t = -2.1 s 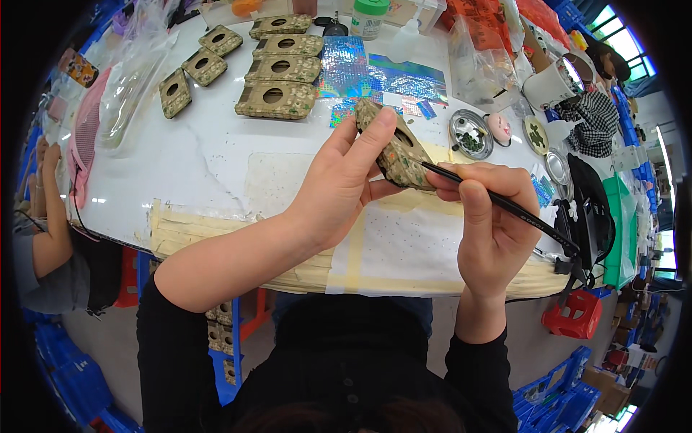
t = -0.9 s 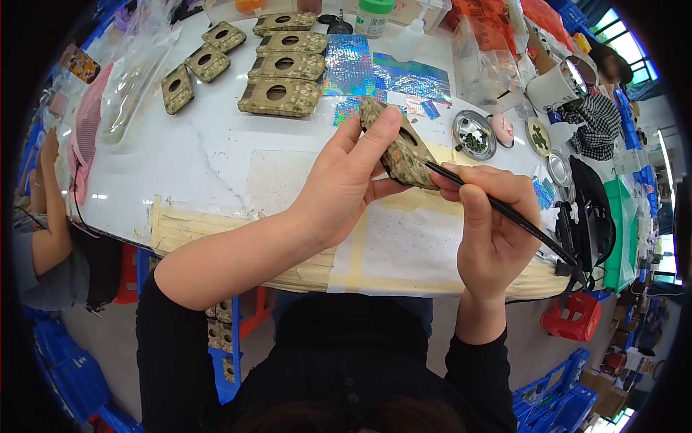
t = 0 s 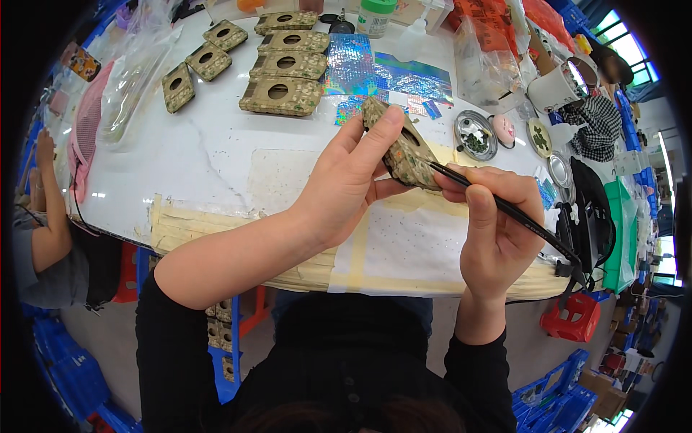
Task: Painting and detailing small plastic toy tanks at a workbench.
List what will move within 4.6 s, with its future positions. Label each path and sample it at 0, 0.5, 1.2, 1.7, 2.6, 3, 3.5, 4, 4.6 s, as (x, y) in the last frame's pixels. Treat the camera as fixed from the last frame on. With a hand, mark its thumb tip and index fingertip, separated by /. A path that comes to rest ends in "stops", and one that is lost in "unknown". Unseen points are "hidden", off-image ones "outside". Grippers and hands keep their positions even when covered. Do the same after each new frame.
camouflage toy tank hull: (403, 147) (407, 148) (411, 150) (408, 151) (421, 166) (421, 166) (413, 158) (404, 148) (401, 149)
black tweezers: (506, 208) (504, 208) (542, 222) (497, 211) (509, 210) (507, 210) (534, 227) (524, 240) (502, 251)
thin glue applicator needle: hidden hidden (474, 182) (472, 180) (458, 172) (454, 170) (500, 184) (478, 185) (478, 185)
right hand: (461, 190)/(467, 175) (456, 190)/(465, 176) (527, 203)/(530, 186) (480, 185)/(492, 177) (472, 174)/(480, 171) (472, 173)/(476, 171) (517, 189)/(521, 192) (520, 210)/(522, 184) (480, 246)/(481, 239)

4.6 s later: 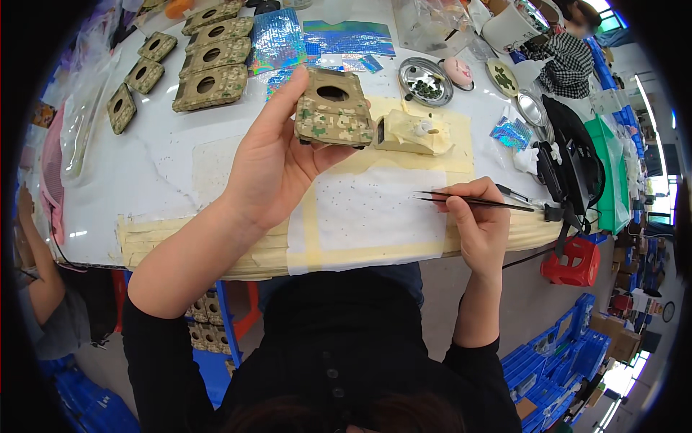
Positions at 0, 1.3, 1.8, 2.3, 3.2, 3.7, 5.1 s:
camouflage toy tank hull: (334, 108) hidden hidden hidden (335, 110) (342, 116) (347, 116)
black tweezers: (477, 201) (465, 203) (470, 201) (466, 202) (474, 263) (430, 285) (453, 126)
right hand: (451, 199)/(451, 192) (433, 202)/(437, 202) (440, 200)/(444, 201) (434, 200)/(437, 201) (437, 244)/(465, 232) (396, 274)/(428, 265) (399, 118)/(405, 117)

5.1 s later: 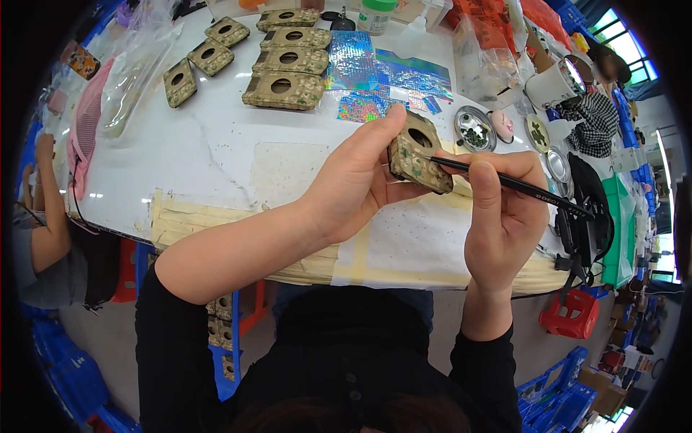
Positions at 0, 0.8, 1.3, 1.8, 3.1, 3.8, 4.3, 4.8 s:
black tweezers: (508, 182) (509, 185) (508, 187) hidden (534, 193) (517, 223) (497, 194) hidden

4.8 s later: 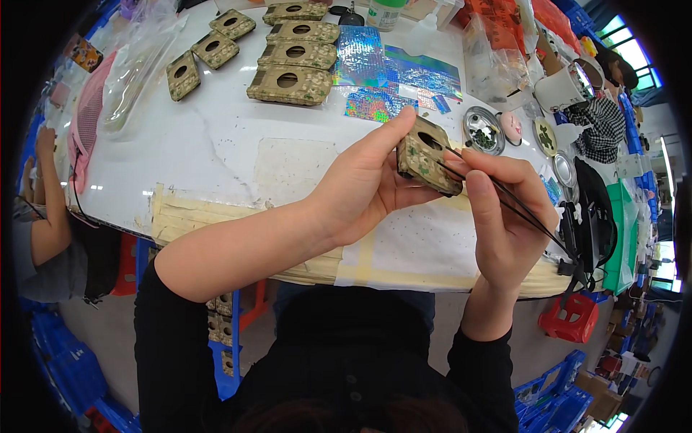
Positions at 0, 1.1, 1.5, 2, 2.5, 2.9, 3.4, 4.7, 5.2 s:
camouflage toy tank hull: (428, 156) (429, 157) (427, 153) (415, 142) (421, 144) (419, 142) (428, 155) hidden (430, 161)
black tweezers: hidden (507, 200) (532, 200) (521, 321) (530, 324) (531, 327) (536, 234) (505, 193) (505, 193)
left hand: (406, 105)/(443, 135) (409, 105)/(444, 136) (402, 104)/(440, 134) (392, 102)/(426, 124) (400, 100)/(428, 123) (394, 100)/(429, 125) (403, 106)/(444, 134) unknown

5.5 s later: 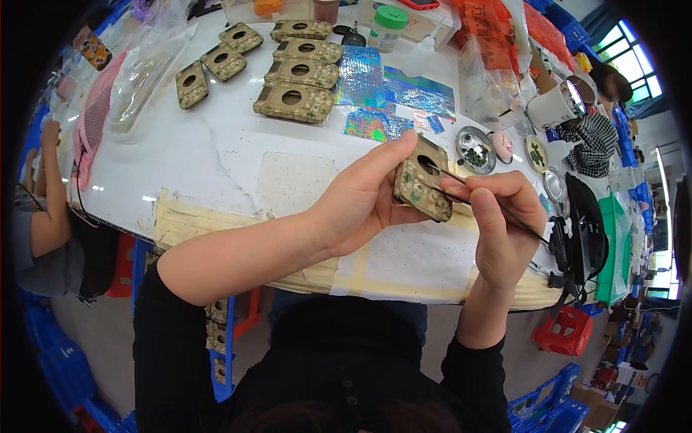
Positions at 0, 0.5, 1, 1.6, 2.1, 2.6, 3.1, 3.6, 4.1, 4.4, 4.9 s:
camouflage toy tank hull: (423, 179) (425, 180) (425, 181) (421, 168) (433, 177) (436, 184) (416, 168) (413, 165) (418, 181) (423, 193) (424, 196)
black tweezers: (490, 206) (490, 205) (493, 206) (507, 205) (518, 218) (519, 222) (528, 236) (499, 229) (550, 244) (517, 208) (509, 206)
thin glue applicator needle: (479, 198) (479, 198) (479, 198) (479, 198) (479, 198) (479, 198) (479, 198) (478, 196) (505, 195) (466, 183) (458, 182)
left hand: (404, 128)/(440, 155) (407, 128)/(442, 155) (409, 130)/(445, 154) (394, 123)/(433, 151) (417, 131)/(448, 136) (421, 136)/(447, 128) (391, 123)/(429, 146) (386, 122)/(423, 146) (400, 125)/(436, 160) (409, 135)/(442, 172) (413, 135)/(446, 175)
right hand: (473, 192)/(473, 184) (475, 191)/(475, 185) (482, 192)/(478, 187) (498, 191)/(493, 177) (514, 207)/(509, 191) (520, 218)/(512, 199) (512, 204)/(513, 198) (483, 203)/(492, 198) (517, 201)/(530, 194) (484, 179)/(485, 175) (480, 174)/(476, 174)

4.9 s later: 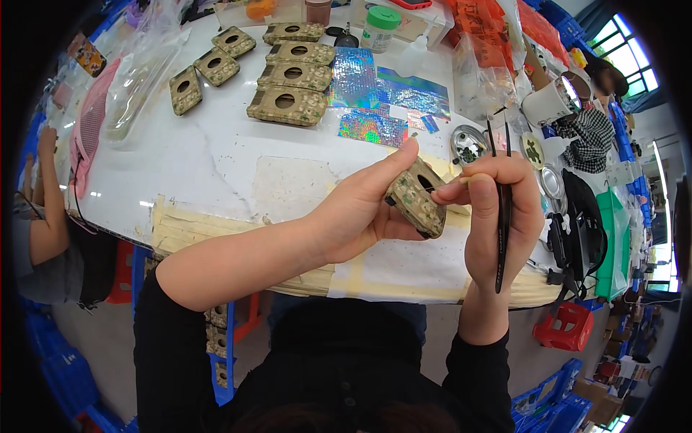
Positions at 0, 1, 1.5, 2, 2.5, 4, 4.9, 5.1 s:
camouflage toy tank hull: (418, 197) (416, 196) (414, 185) (413, 186) (415, 190) (404, 177) (392, 173) (392, 174)
black tweezers: (504, 206) (502, 202) (514, 223) (537, 246) (499, 223) (517, 238) (508, 261) (506, 261)
thin glue applicator needle: (452, 183) (451, 182) (485, 189) (499, 204) (456, 192) (469, 195) stops
left hand: (406, 136)/(441, 175) (404, 139)/(437, 172) (399, 136)/(429, 166) (396, 136)/(429, 167) (398, 138)/(432, 169) (388, 131)/(422, 159) (376, 131)/(414, 153) (376, 130)/(415, 154)
right hand: (474, 174)/(470, 173) (476, 170)/(471, 171) (500, 187)/(506, 191) (512, 205)/(518, 203) (478, 191)/(477, 188) (502, 212)/(519, 191) (494, 247)/(492, 249) (492, 246)/(490, 249)

